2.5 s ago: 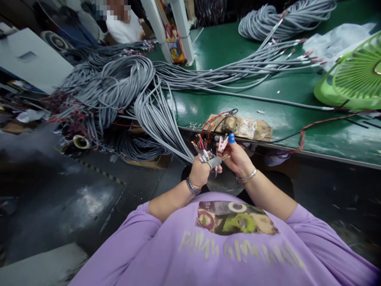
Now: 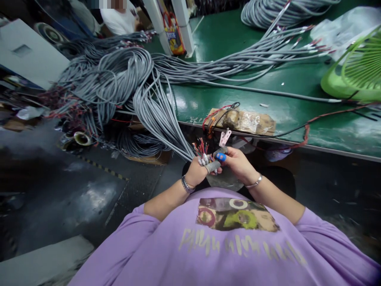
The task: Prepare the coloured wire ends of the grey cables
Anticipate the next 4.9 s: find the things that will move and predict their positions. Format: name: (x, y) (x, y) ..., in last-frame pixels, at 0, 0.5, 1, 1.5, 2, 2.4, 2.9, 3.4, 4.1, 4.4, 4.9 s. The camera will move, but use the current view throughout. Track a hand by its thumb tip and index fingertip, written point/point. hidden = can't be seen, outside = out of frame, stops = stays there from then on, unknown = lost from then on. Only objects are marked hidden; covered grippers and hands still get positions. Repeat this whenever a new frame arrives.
left hand: (222, 164)/(219, 165) (219, 160)/(216, 163) (221, 162)/(218, 164) (215, 155)/(212, 159) (221, 153)/(218, 156) (223, 154)/(220, 159) (220, 156)/(217, 160) (221, 152)/(219, 157) (217, 154)/(215, 159) (220, 150)/(217, 157) (221, 151)/(219, 157)
right hand: (216, 156)/(217, 157) (218, 157)/(220, 158) (215, 156)/(218, 158) (216, 155)/(220, 157) (233, 128)/(222, 139) (230, 127)/(222, 136) (232, 127)/(222, 139) (228, 130)/(222, 137) (236, 126)/(220, 140) (230, 131)/(223, 140) (232, 126)/(222, 136)

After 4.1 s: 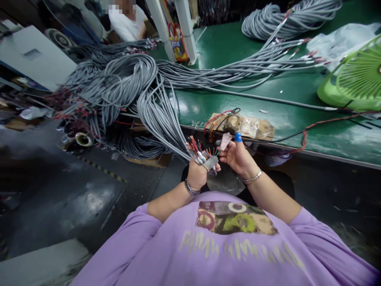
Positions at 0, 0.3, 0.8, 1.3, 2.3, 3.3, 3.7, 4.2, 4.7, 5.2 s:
bundle of grey cables with coloured wire ends: (163, 122) (163, 122) (164, 121) (164, 122) (159, 136) (157, 130) (161, 131) (161, 126) (161, 122) (161, 121)
left hand: (218, 158)/(216, 162) (220, 154)/(218, 160) (222, 155)/(220, 161) (218, 160)/(216, 161) (219, 187)/(218, 180) (200, 167)/(198, 157) (217, 169)/(215, 172) (218, 163)/(214, 168) (217, 158)/(212, 163) (217, 157)/(214, 165)
right hand: (236, 131)/(221, 144) (231, 135)/(224, 144) (233, 130)/(223, 140) (240, 136)/(230, 146) (214, 176)/(213, 172) (215, 168)/(215, 167) (213, 164)/(215, 160) (213, 159)/(219, 160) (215, 160)/(218, 158) (217, 156)/(221, 159)

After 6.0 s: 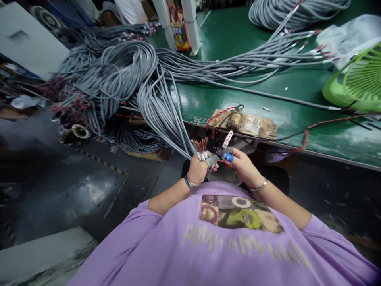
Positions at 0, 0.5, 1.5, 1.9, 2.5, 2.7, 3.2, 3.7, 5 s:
right hand: (222, 156)/(221, 156) (219, 155)/(223, 158) (231, 136)/(226, 144) (238, 128)/(224, 138) (240, 127)/(224, 138) (240, 129)/(223, 141) (234, 135)/(230, 144) (235, 130)/(223, 139) (235, 132)/(225, 139)

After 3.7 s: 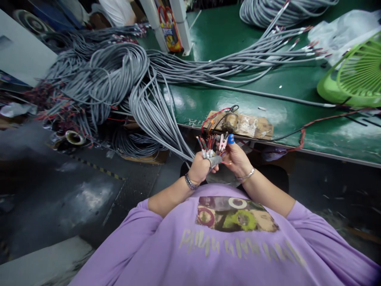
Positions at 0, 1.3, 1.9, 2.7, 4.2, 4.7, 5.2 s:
left hand: (224, 157)/(217, 163) (222, 158)/(216, 165) (222, 158)/(217, 165) (222, 155)/(215, 164) (219, 155)/(215, 161) (220, 155)/(215, 162) (215, 158)/(214, 164)

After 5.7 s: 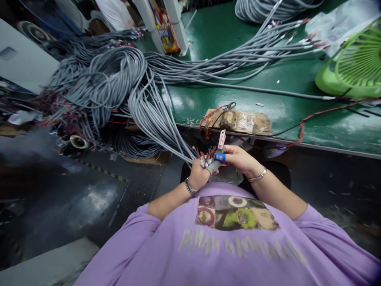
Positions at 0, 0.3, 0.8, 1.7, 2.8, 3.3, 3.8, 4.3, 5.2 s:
left hand: (222, 164)/(217, 169) (221, 165)/(217, 171) (218, 162)/(216, 167) (207, 155)/(206, 159) (209, 157)/(209, 161) (210, 158)/(209, 163) (212, 159)/(210, 164) (215, 162)/(212, 170) (221, 155)/(217, 160)
right hand: (217, 158)/(217, 158) (217, 158)/(215, 158) (214, 157)/(217, 158) (212, 155)/(214, 156) (212, 156)/(212, 157) (219, 149)/(216, 153) (221, 151)/(224, 155) (216, 150)/(221, 152) (229, 124)/(218, 137)

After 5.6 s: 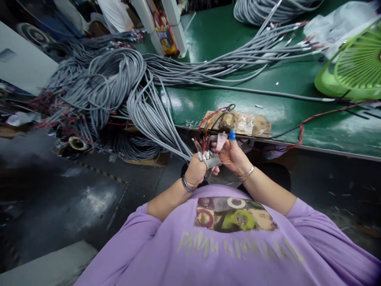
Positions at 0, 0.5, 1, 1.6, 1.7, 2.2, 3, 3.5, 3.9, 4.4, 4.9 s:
left hand: (222, 159)/(216, 163) (219, 157)/(215, 162) (221, 156)/(216, 161) (215, 156)/(213, 161) (216, 155)/(214, 160) (218, 156)/(215, 162) (224, 172)/(217, 173) (219, 165)/(215, 168) (211, 159)/(210, 163) (212, 161)/(210, 164) (208, 158)/(207, 162)
right hand: (232, 128)/(217, 141) (226, 133)/(219, 141) (228, 130)/(218, 140) (227, 131)/(219, 141) (229, 130)/(218, 141) (228, 128)/(218, 139) (218, 157)/(218, 159) (214, 159)/(216, 161) (218, 153)/(220, 155) (210, 158)/(214, 160) (211, 157)/(215, 158)

